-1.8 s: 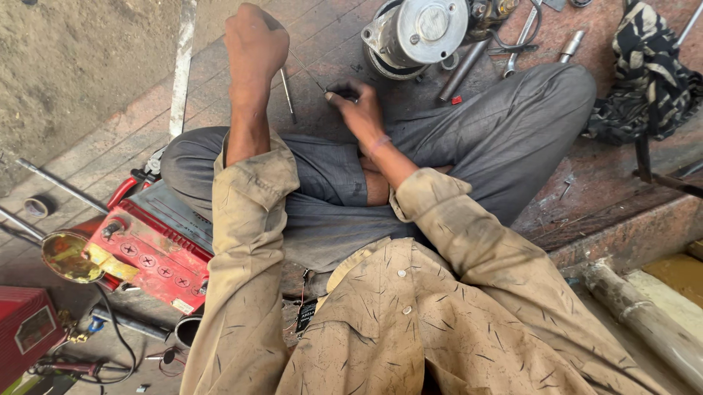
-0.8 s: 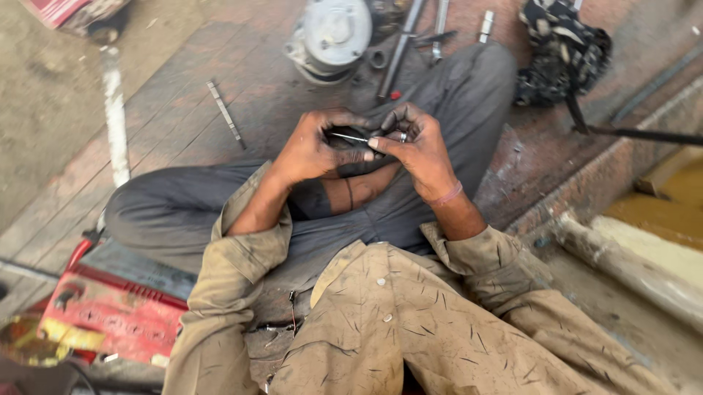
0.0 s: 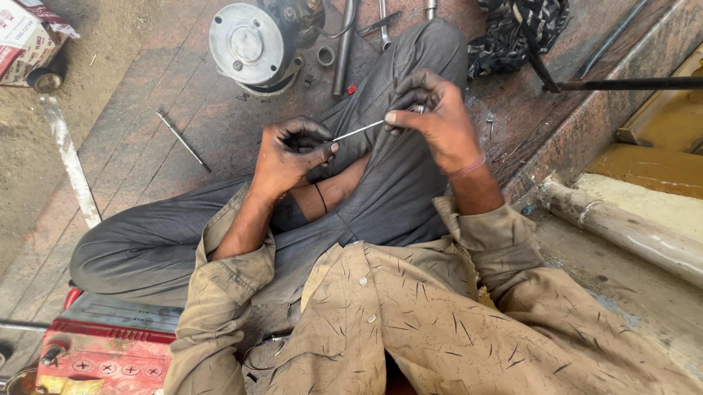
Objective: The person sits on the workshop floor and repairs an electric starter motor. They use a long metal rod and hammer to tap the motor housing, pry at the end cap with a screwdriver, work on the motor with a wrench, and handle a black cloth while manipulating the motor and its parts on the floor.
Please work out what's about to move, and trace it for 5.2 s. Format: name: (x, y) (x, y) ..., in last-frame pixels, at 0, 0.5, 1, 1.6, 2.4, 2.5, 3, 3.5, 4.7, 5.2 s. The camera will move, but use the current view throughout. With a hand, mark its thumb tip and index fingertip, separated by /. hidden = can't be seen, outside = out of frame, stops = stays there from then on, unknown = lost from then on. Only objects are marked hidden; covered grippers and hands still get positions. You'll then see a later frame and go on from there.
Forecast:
long thin metal bolt: (358, 131) (354, 112) (424, 107) (437, 108) (433, 160) (432, 158) (433, 142) (464, 151) (483, 166) (462, 183)
black patterned cloth: (518, 35) (506, 38) (579, 64) (565, 117) (499, 117) (501, 114) (533, 127) (517, 123) (515, 128) (508, 128)
left hand: (334, 151)/(328, 140) (333, 141)/(325, 135) (405, 135)/(399, 130) (415, 136)/(408, 129) (421, 167)/(414, 157) (408, 168)/(402, 157) (385, 163)/(375, 155) (429, 181)/(423, 171) (469, 174)/(468, 132) (463, 177)/(474, 175)
right hand: (389, 120)/(395, 96) outside outside/(694, 52) outside (448, 163)/(453, 148) (463, 162)/(467, 146) (578, 123)/(576, 117) (537, 139)/(550, 118) (529, 156)/(524, 141) (525, 159)/(520, 142)

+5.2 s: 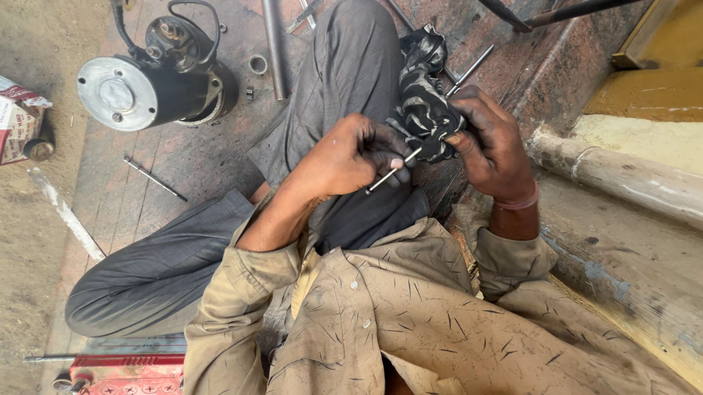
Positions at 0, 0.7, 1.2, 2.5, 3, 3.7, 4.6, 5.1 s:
long thin metal bolt: (395, 170) (403, 165) (401, 160) (375, 136) (258, 101) (13, 85) (15, 77) (34, 70)
black patterned cloth: (426, 101) (423, 102) (419, 101) (451, 67) (416, 81) (416, 81) (416, 81) hidden
left hand: (394, 164)/(407, 159) (406, 170)/(415, 163) (400, 170)/(409, 161) (372, 167)/(361, 147) (288, 125)/(285, 112) (82, 151)/(36, 153) (113, 154)/(111, 148) (123, 152)/(118, 146)
right hand: (447, 133)/(445, 112) (445, 134)/(441, 114) (437, 132)/(437, 113) (506, 64)/(519, 33) (313, 128)/(310, 116) outside (9, 82)/outside (53, 101)/outside

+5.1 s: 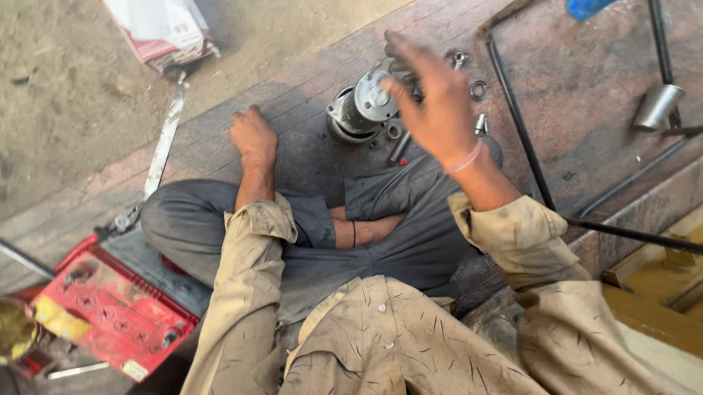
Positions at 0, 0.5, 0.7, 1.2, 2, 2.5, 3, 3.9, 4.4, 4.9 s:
long thin metal bolt: hidden hidden hidden (280, 144) (276, 101) (362, 139) (460, 183) (517, 259) (509, 265) (504, 261)
black patterned cloth: hidden hidden hidden hidden hidden (507, 212) (518, 217) (575, 228) (595, 218) (588, 215)
left hand: (258, 122)/(256, 116) (256, 118)/(258, 117) (257, 123)/(258, 120) (265, 127)/(256, 119) (268, 97)/(264, 94) (269, 105)/(251, 90) (460, 230)/(450, 213) (508, 270)/(505, 255) (527, 263)/(529, 260) (524, 259)/(526, 258)
right hand: (381, 86)/(389, 47) (374, 70)/(377, 61) (371, 74)/(378, 62) (370, 78)/(380, 71) (370, 81)/(383, 72) (546, 206)/(538, 210) (543, 224)/(537, 222) (555, 244)/(563, 239) (559, 243)/(584, 233) (558, 243)/(578, 237)

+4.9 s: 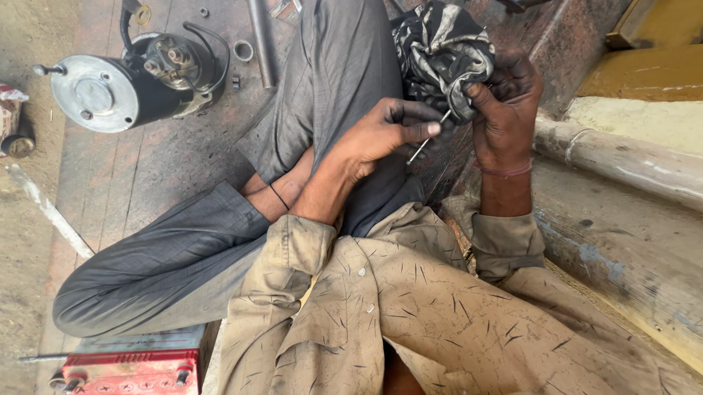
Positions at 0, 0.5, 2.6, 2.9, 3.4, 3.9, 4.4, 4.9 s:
long thin metal bolt: (429, 136) (426, 135) (348, 108) (295, 90) (168, 94) (24, 141) (76, 146) hidden
black patterned cloth: (445, 57) (441, 58) hidden outside stops
starter motor with silver end cap: (126, 88) (126, 88) (126, 88) (126, 88) (126, 88) (126, 88) (117, 81) (97, 95)
left hand: (436, 132)/(443, 126) (441, 140)/(440, 127) (358, 128)/(356, 111) (317, 101)/(308, 94) (171, 100)/(173, 86) (201, 136)/(197, 117) (143, 129)/(47, 67) (160, 141)/(72, 60)

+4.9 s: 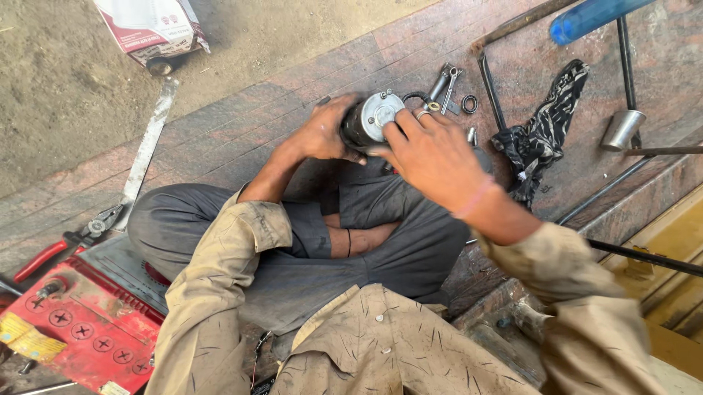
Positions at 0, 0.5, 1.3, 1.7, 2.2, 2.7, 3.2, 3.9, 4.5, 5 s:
long T-handle screwdriver: (493, 200) (493, 200) (493, 200) (493, 200) (493, 200) (493, 200) (493, 200) (489, 203) (605, 147) (628, 133)
left hand: (364, 163)/(372, 97) (393, 106)/(391, 89) (389, 94)/(395, 88) (389, 97)/(388, 90) (390, 99)/(385, 88) (390, 100)/(388, 89) (391, 167)/(399, 95) (396, 149)/(393, 96) (390, 152)/(387, 98) (391, 152)/(387, 98)
right hand: (382, 150)/(394, 136) (386, 150)/(403, 136) (380, 146)/(393, 133) (384, 153)/(392, 138) (387, 151)/(392, 137) (463, 133)/(464, 132) (479, 212)/(467, 215) (499, 216)/(486, 219) (647, 169)/(652, 150) (644, 111)/(607, 77)

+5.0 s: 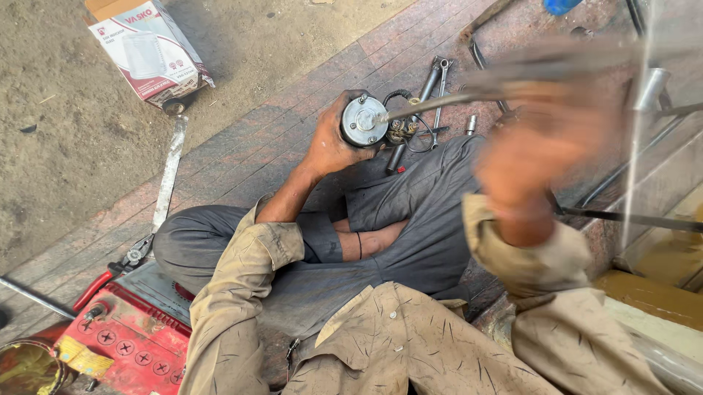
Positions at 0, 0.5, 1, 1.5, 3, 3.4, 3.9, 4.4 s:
long T-handle screwdriver: (505, 92) (502, 72) (482, 26) (420, 23) (414, 25) (412, 25) (420, 28) (404, 27)
right hand: (562, 67)/(533, 41) (589, 37)/outside outside outside (399, 1)/outside (404, 16)/outside (399, 33)/outside (406, 8)/outside

